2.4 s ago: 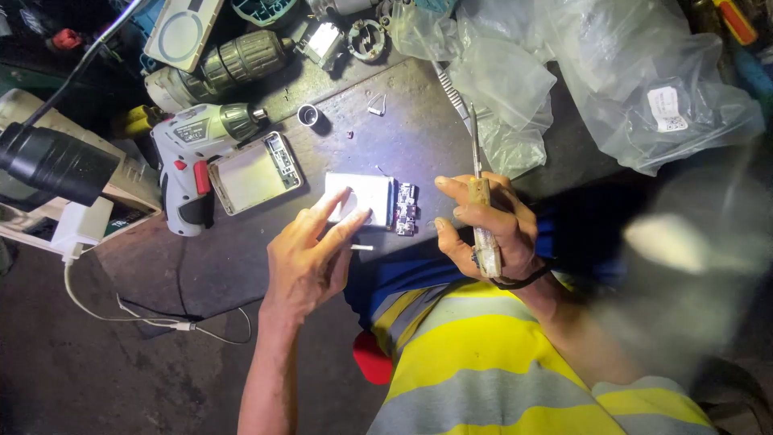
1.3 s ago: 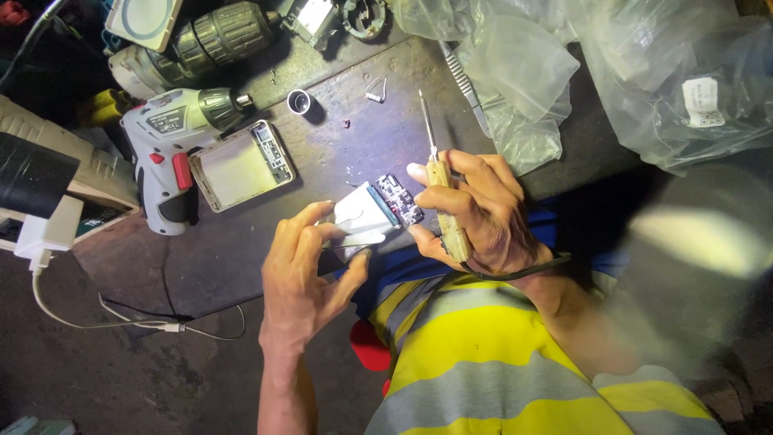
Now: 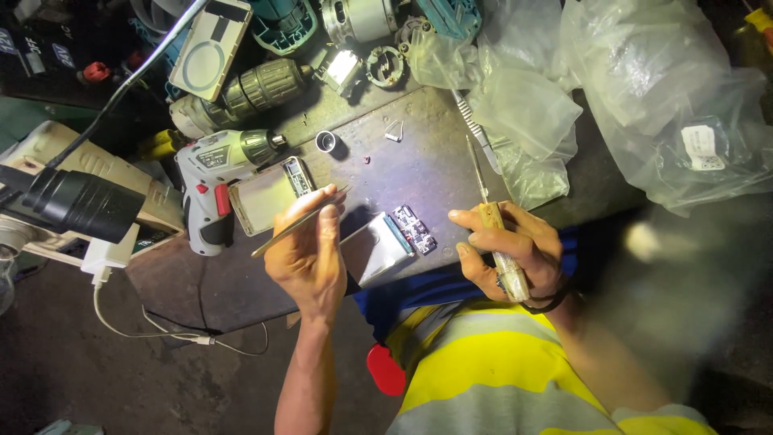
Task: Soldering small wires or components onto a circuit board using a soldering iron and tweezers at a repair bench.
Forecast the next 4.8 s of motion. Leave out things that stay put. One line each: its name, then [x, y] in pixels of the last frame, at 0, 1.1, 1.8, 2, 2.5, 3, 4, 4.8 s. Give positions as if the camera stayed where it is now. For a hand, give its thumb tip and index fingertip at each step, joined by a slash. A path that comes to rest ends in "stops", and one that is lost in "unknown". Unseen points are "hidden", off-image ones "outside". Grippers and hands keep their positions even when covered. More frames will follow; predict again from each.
soldering iron with yellowed handle: [490, 215] [496, 212] [491, 209] [491, 209] [481, 199] [401, 156] [455, 194] [477, 236]
metal tweezers: [300, 221] [350, 218] [392, 215] [398, 194] [279, 284] [287, 247] [300, 281] [372, 294]
tiny red wire piece: [367, 160] [367, 160] [367, 160] [367, 160] [367, 160] [360, 179] hidden [402, 238]
left hand: [333, 207]/[327, 195] [359, 179]/[362, 174] [378, 209]/[393, 194] [380, 194]/[399, 161] [303, 269]/[297, 248] [313, 234]/[306, 220] [329, 269]/[326, 253] [390, 284]/[370, 269]
right hand: [465, 242]/[472, 237] [471, 237]/[476, 234] [463, 233]/[472, 232] [464, 236]/[477, 229] [454, 221]/[461, 221] [391, 187]/[379, 175] [405, 215]/[441, 229] [424, 249]/[461, 263]

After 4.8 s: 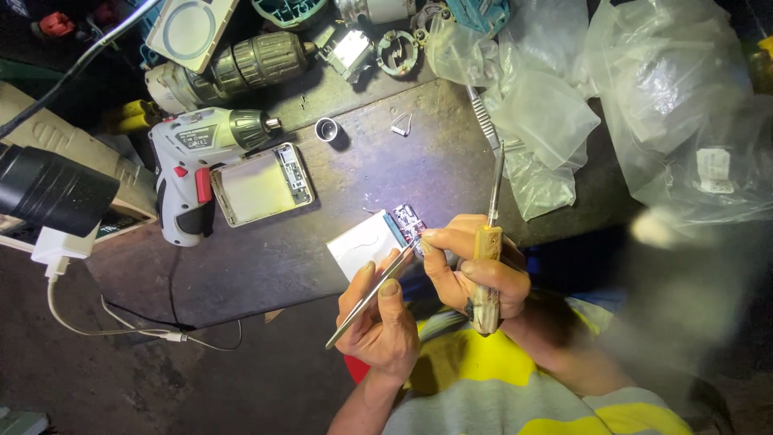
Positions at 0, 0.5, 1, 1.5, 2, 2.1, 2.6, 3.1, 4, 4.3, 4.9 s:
soldering iron with yellowed handle: [488, 242] [487, 243] [484, 242] [511, 248] [515, 251] [526, 250] [475, 259] [467, 248] [479, 245] [475, 243] [484, 249]
metal tweezers: [368, 296] [370, 291] [370, 293] [366, 313] [379, 298] [378, 298] [374, 298] [381, 311] [420, 323] [432, 292] [430, 290]
tiny red wire piece: [414, 242] [417, 238] [417, 237] [417, 266] [424, 257] [422, 256] [424, 265] hidden hidden hidden hidden
left hand: [388, 285]/[368, 268] [389, 280]/[377, 261] [388, 281]/[377, 264] [381, 299]/[374, 289] [391, 285]/[382, 281] [390, 285]/[382, 282] [383, 288]/[380, 284] [394, 305]/[390, 299] [407, 357]/[411, 307] [432, 306]/[443, 290] [429, 298]/[436, 289]
right hand: [429, 251]/[470, 270] [428, 250]/[470, 270] [428, 248]/[468, 269] [537, 306]/[517, 271] [520, 285]/[518, 275] [533, 281]/[537, 252] [486, 287]/[472, 279] [447, 283]/[471, 263] [454, 280]/[488, 260] [451, 273]/[481, 257] [506, 289]/[487, 265]

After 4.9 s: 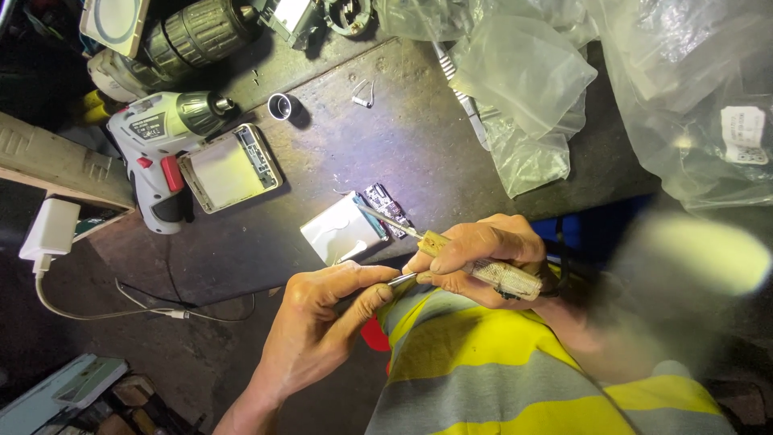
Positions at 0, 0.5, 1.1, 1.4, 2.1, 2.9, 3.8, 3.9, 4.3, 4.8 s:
soldering iron with yellowed handle: [435, 245] [430, 245] [422, 248] [422, 248] [421, 242] [477, 259] [500, 249] [505, 234] [440, 204] [441, 218]
metal tweezers: [393, 283] [388, 284] [394, 278] [393, 277] [385, 267] [383, 239] [391, 236] [390, 236] [385, 233] [372, 238]
left hand: [388, 293]/[401, 280] [386, 291]/[396, 283] [391, 298]/[395, 282] [389, 298]/[394, 281] [381, 284]/[383, 282] [378, 248]/[382, 250] [387, 244]/[379, 253] [386, 245]/[379, 258] [381, 241]/[374, 256] [367, 247]/[365, 259]
right hand: [460, 289]/[435, 266] [419, 277]/[429, 266] [434, 282]/[414, 270] [427, 283]/[415, 268] [432, 280]/[410, 261] [491, 285]/[487, 256] [509, 277]/[511, 244] [488, 300]/[506, 248] [435, 201]/[421, 210] [434, 249]/[433, 231]

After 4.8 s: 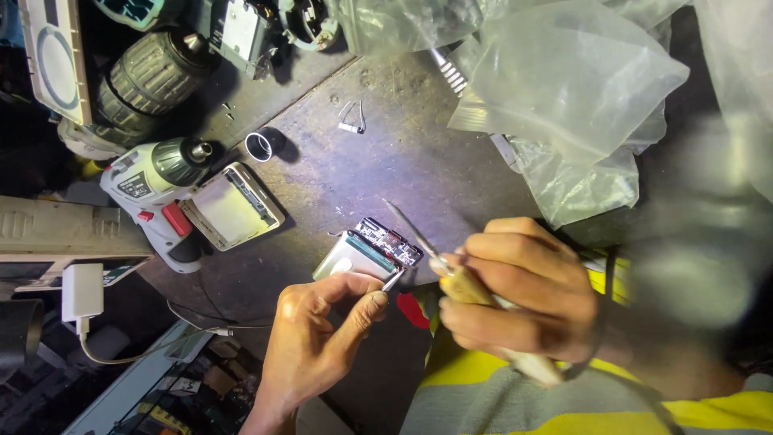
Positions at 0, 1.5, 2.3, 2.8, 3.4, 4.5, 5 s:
soldering iron with yellowed handle: [463, 288] [485, 309] [516, 323] [522, 319] [521, 318] [498, 328] [510, 326]
left hand: [384, 297]/[384, 306] [376, 290]/[380, 291] [386, 289]/[388, 292] [389, 286]/[388, 290] [390, 284]/[389, 293] stops
right hand: [457, 326]/[453, 312] [473, 335]/[481, 332] [512, 357]/[528, 331] [517, 346]/[530, 317] [521, 347]/[530, 318] [497, 349]/[501, 329] [511, 349]/[514, 329]

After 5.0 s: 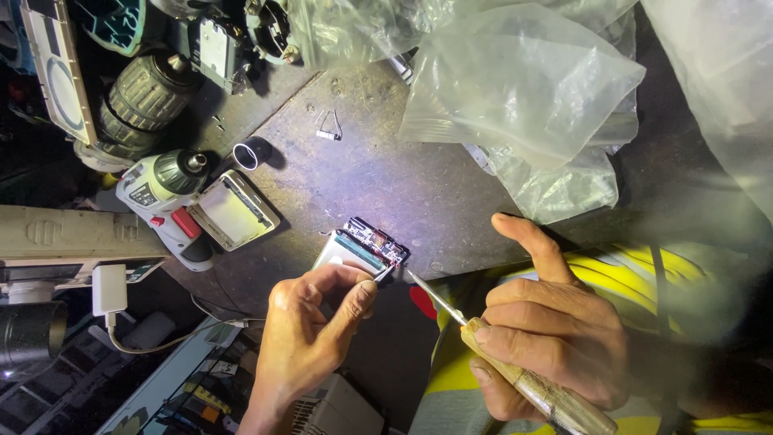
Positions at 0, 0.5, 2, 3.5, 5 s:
soldering iron with yellowed handle: [476, 334] [474, 332] [455, 345] [188, 211] [414, 322]
metal tweezers: [382, 275] [382, 275] [382, 280] [315, 312] [359, 302]
small black magnifier loupe with silver rim: [249, 155] [249, 155] [249, 155] hidden [410, 294]
tiny red wire piece: [395, 263] [396, 263] [397, 270] [321, 301] [372, 293]
left hand: [373, 284]/[374, 298] [373, 284]/[375, 297] [372, 293]/[376, 302] [307, 324]/[315, 326] [347, 311]/[353, 312]
right hand: [478, 356]/[477, 337] [475, 356]/[474, 334] [463, 370]/[460, 354] [190, 233]/[190, 229] [380, 320]/[404, 347]

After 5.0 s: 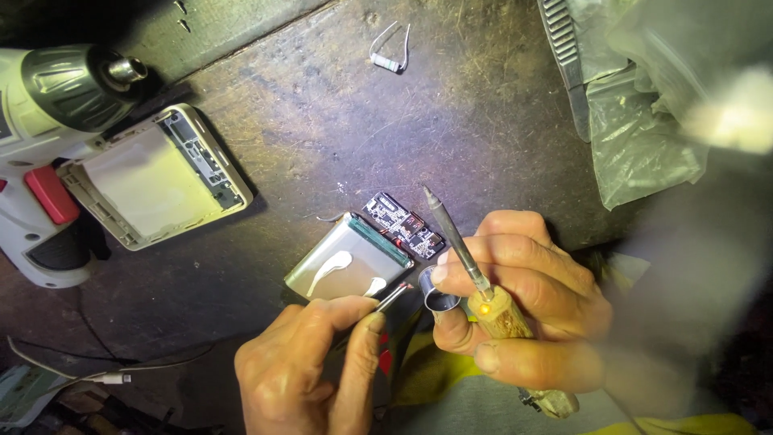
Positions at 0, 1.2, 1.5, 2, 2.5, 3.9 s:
soldering iron with yellowed handle: [496, 312] [569, 231] [583, 223] [597, 205] [591, 204] [587, 202]
metal tweezers: [389, 300] [419, 273] [418, 270] [417, 265] [415, 263] [410, 265]
small black magnifier loupe with silver rim: [441, 289] [457, 233] [453, 231] [451, 221] [446, 219] [440, 220]
tiny red wire piece: [408, 286] [436, 259] [436, 257] hidden hidden hidden
left hand: [374, 314]/[379, 316] [410, 291]/[405, 299] [414, 286]/[404, 299] [415, 279]/[406, 303] [415, 276]/[403, 302] [409, 275]/[401, 297]
right hand: [433, 318]/[493, 345] [550, 267]/[556, 253] [575, 257]/[582, 250] [610, 238]/[576, 231] [602, 237]/[570, 230] [589, 231]/[571, 226]

